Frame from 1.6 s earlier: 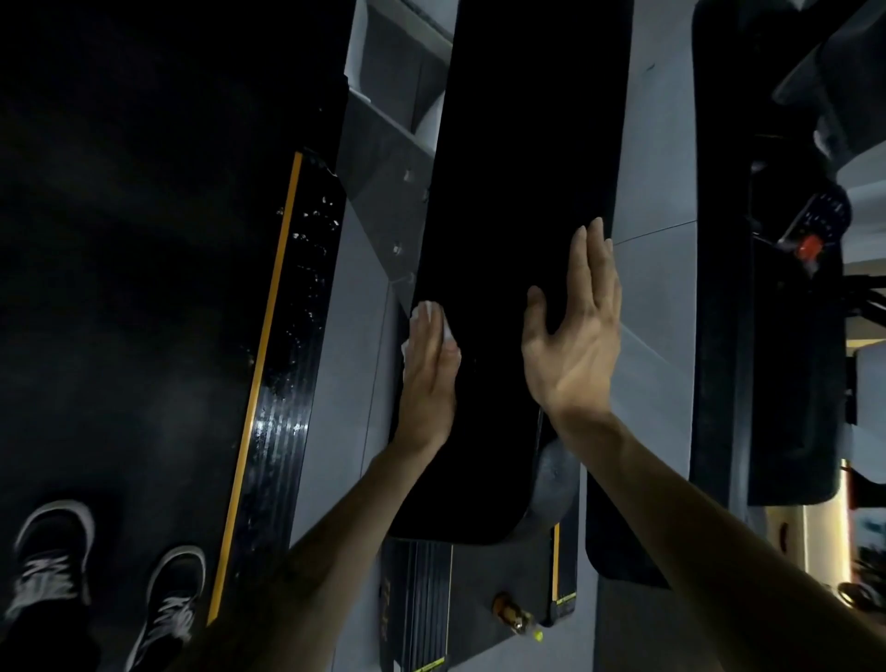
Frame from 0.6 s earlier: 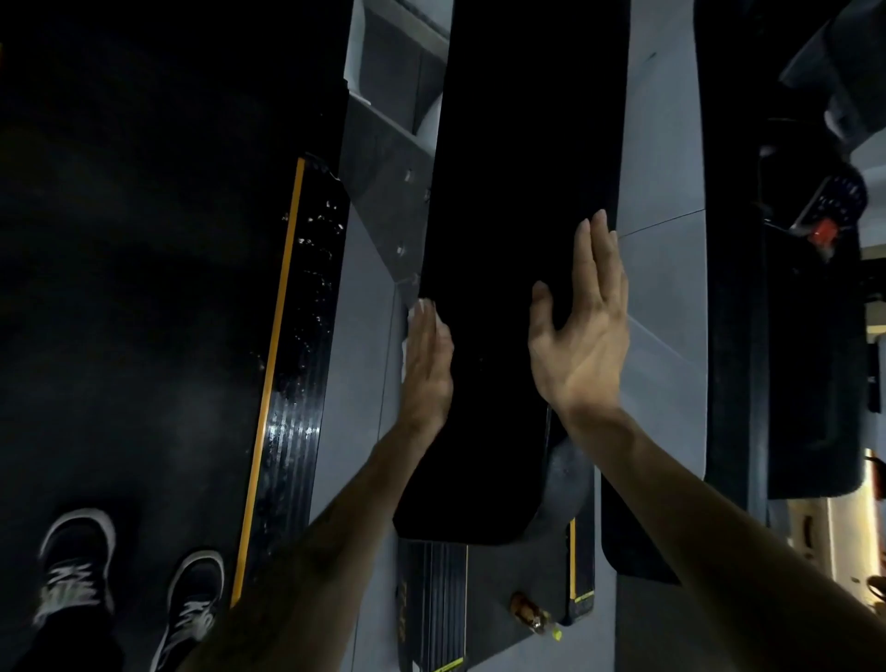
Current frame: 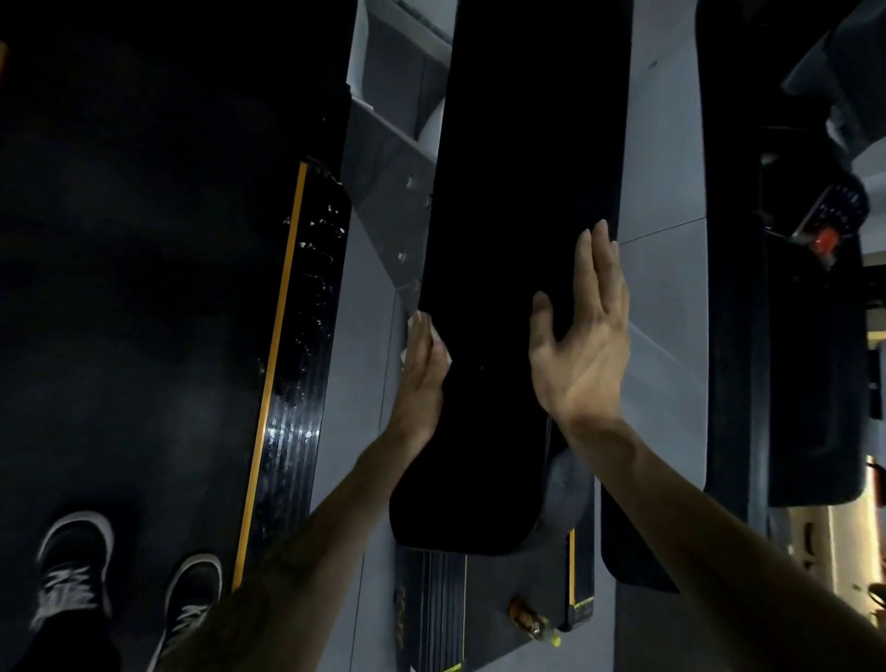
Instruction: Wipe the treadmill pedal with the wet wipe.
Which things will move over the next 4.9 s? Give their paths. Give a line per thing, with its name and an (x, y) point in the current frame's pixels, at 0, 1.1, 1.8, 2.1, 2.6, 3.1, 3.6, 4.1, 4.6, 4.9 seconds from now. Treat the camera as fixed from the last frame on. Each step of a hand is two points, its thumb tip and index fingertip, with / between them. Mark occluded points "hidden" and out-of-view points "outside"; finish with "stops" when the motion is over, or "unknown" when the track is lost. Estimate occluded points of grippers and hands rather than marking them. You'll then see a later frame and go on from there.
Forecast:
white wet wipe: (425, 344) (442, 312) (448, 265) (456, 305) (481, 296) (489, 295) (496, 282) (488, 254) (490, 200) (497, 236)
left hand: (442, 345)/(426, 313) (470, 314)/(451, 275) (468, 260)/(442, 234) (490, 316)/(477, 271) (518, 314)/(506, 266) (522, 321)/(514, 270) (529, 319)/(520, 266) (523, 268)/(504, 220) (520, 197)/(500, 157) (530, 260)/(521, 212)
right hand: (544, 291)/(592, 232) (544, 289)/(591, 232) (545, 293)/(592, 234) (547, 290)/(593, 233) (546, 292)/(592, 234) (573, 278)/(589, 239) (585, 282)/(588, 242) (573, 285)/(588, 235) (576, 195)/(589, 156) (581, 195)/(589, 153)

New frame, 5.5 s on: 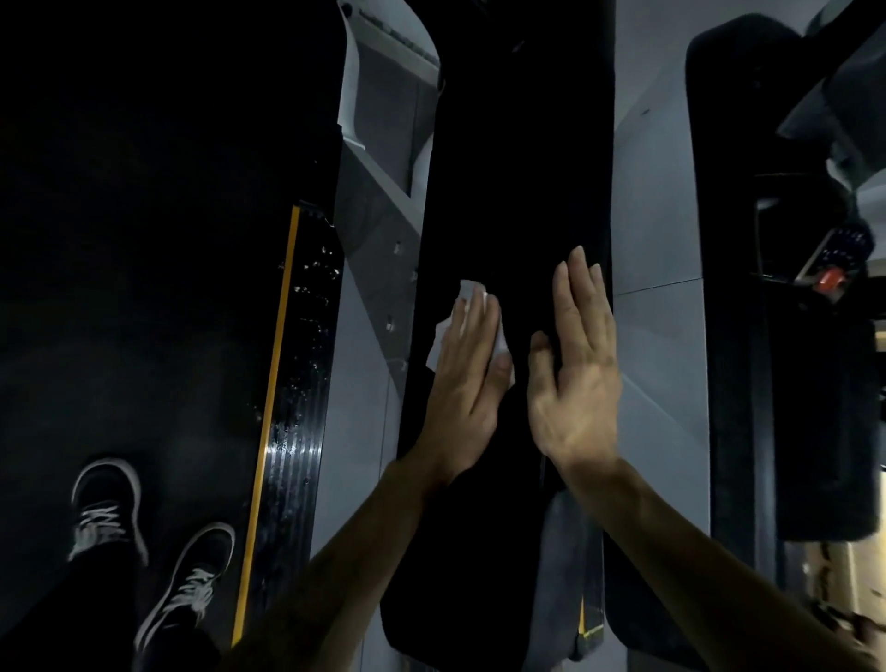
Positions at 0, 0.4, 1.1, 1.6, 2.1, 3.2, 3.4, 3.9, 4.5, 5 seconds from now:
white wet wipe: (469, 330) (454, 307) (454, 316) (441, 336) (427, 335) (429, 336) (440, 278) (442, 269) (449, 261) (471, 285)
left hand: (500, 352)/(486, 301) (486, 317)/(466, 271) (475, 334)/(464, 290) (464, 338)/(444, 299) (442, 328)/(424, 300) (449, 333)/(430, 302) (463, 280)/(442, 245) (467, 274)/(449, 237) (475, 261)/(451, 223) (497, 302)/(486, 256)

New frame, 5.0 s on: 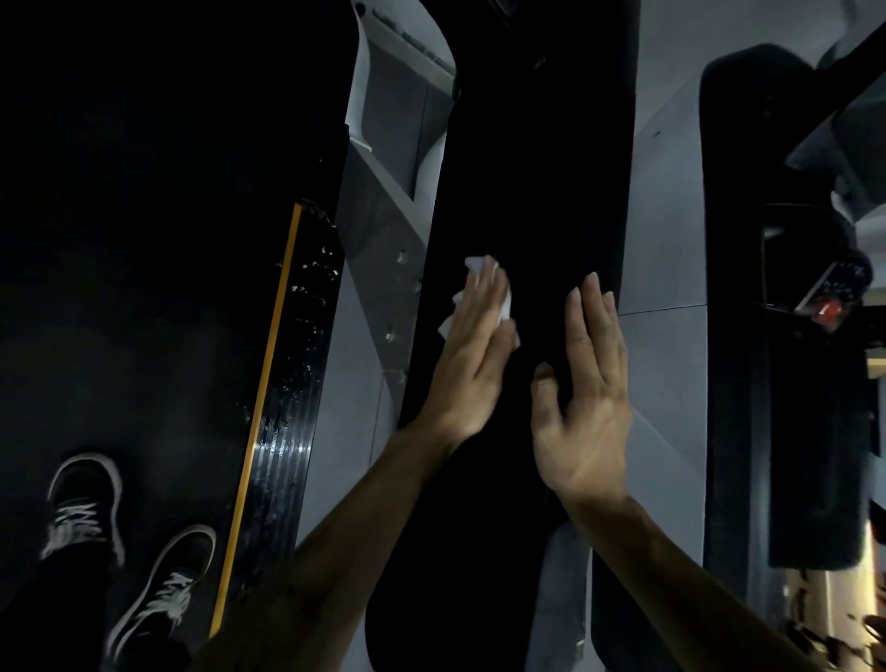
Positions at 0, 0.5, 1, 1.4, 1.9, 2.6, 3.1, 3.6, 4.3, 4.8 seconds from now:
white wet wipe: (479, 303) (482, 309) (497, 300) (499, 277) (518, 229) (506, 233) (518, 209) (504, 226) (470, 225) (469, 215)
left hand: (505, 324)/(495, 275) (513, 335)/(501, 283) (524, 329)/(516, 276) (523, 285)/(513, 244) (546, 248)/(536, 195) (538, 241)/(516, 203) (541, 228)/(528, 184) (529, 241)/(514, 196) (495, 219)/(467, 191) (498, 210)/(472, 188)
right hand: (549, 370)/(580, 294) (550, 368)/(581, 293) (565, 353)/(579, 292) (585, 275)/(592, 233) (592, 271)/(597, 220) (585, 226)/(600, 179) (588, 232)/(599, 182) (577, 223)/(598, 178) stops

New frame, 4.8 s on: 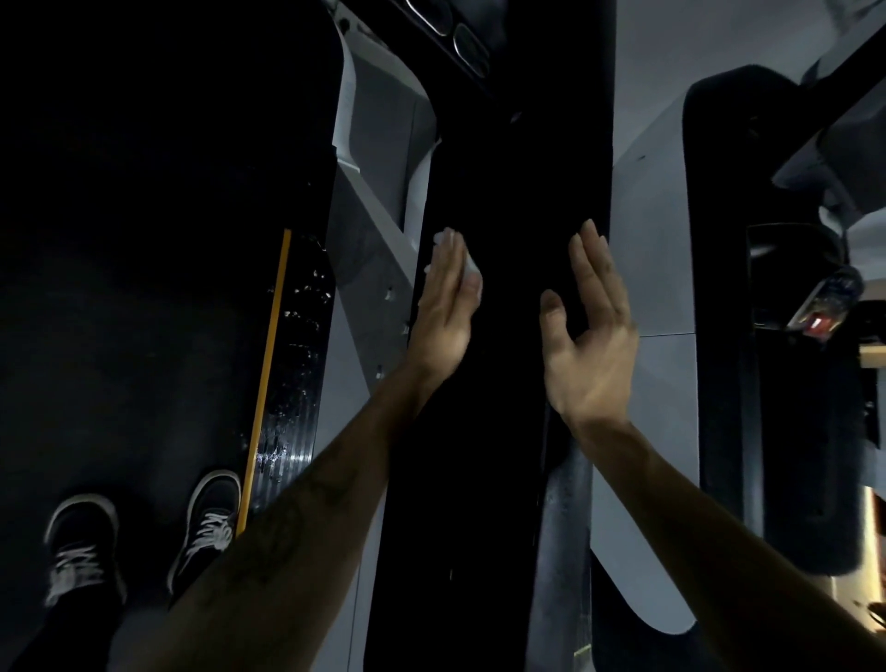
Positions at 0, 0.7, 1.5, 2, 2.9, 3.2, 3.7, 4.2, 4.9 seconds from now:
white wet wipe: (451, 269) (429, 296) (444, 287) (445, 294) (452, 237) (474, 278) (469, 274) (484, 220) (495, 198)
left hand: (479, 268)/(454, 238) (444, 295)/(429, 268) (467, 295)/(452, 256) (470, 304)/(454, 262) (473, 238)/(450, 209) (506, 295)/(489, 249) (495, 280)/(477, 241) (508, 224)/(491, 185) (522, 195)/(505, 159)
right hand: (551, 290)/(576, 239) (553, 292)/(578, 241) (552, 289)/(578, 240) (553, 290)/(578, 239) (554, 287)/(579, 238) (554, 286)/(578, 238) (562, 285)/(578, 240) (571, 291)/(578, 244) (576, 278)/(582, 229)

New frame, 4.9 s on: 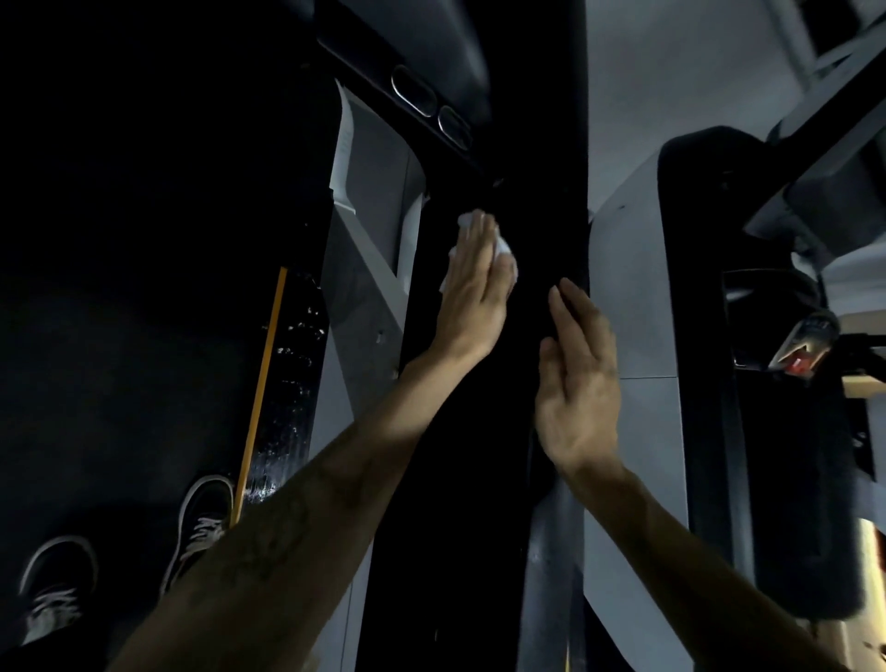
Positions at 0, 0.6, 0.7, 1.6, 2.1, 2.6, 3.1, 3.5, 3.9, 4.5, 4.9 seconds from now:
white wet wipe: (479, 255) (444, 268) (442, 281) (442, 238) (430, 250) (422, 280) (462, 253) (465, 273) (418, 270) (93, 88) hidden
left hand: (504, 254)/(488, 219) (468, 266)/(448, 239) (464, 279)/(444, 250) (457, 236)/(433, 221) (446, 245)/(436, 240) (423, 284)/(434, 279) (464, 257)/(466, 234) (462, 285)/(473, 244) (414, 286)/(429, 225) (69, 137)/(68, 13) unknown
right hand: (554, 335)/(560, 288) (532, 286)/(559, 238) (532, 287)/(560, 238) (531, 286)/(557, 235) (530, 285)/(555, 232) (532, 287)/(559, 232) (534, 283)/(560, 238) (536, 284)/(553, 242) (493, 299)/(500, 241) (227, 151)/outside unknown

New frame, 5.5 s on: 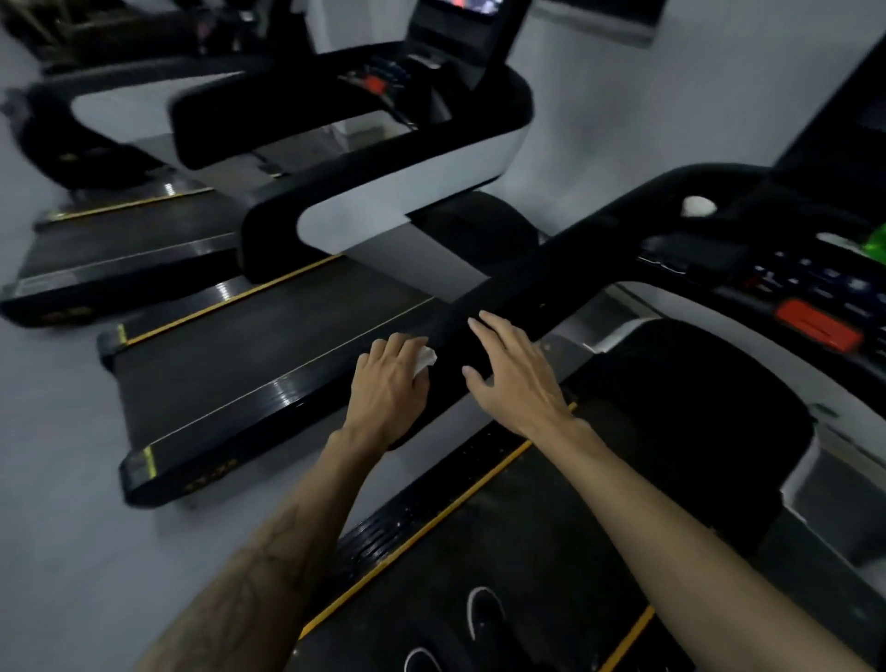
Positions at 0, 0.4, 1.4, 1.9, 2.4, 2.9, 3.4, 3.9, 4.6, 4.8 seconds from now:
white wet wipe: (424, 359) (308, 359) (280, 342) (301, 330) (312, 351) (385, 344) (464, 333) (507, 364) (530, 394) (527, 389)
left hand: (421, 369)/(424, 347) (310, 366)/(300, 343) (276, 348)/(282, 328) (294, 335)/(304, 322) (303, 353)/(317, 344) (375, 344)/(385, 342) (457, 330)/(468, 331) (501, 363)/(511, 363) (524, 400)/(540, 392) (525, 393)/(543, 386)
right hand: (466, 366)/(476, 316) (338, 361)/(339, 313) (301, 349)/(316, 311) (311, 351)/(330, 321) (313, 373)/(336, 349) (378, 361)/(402, 348) (455, 347)/(478, 340) (493, 376)/(511, 374) (517, 400)/(531, 399) (520, 391)/(535, 388)

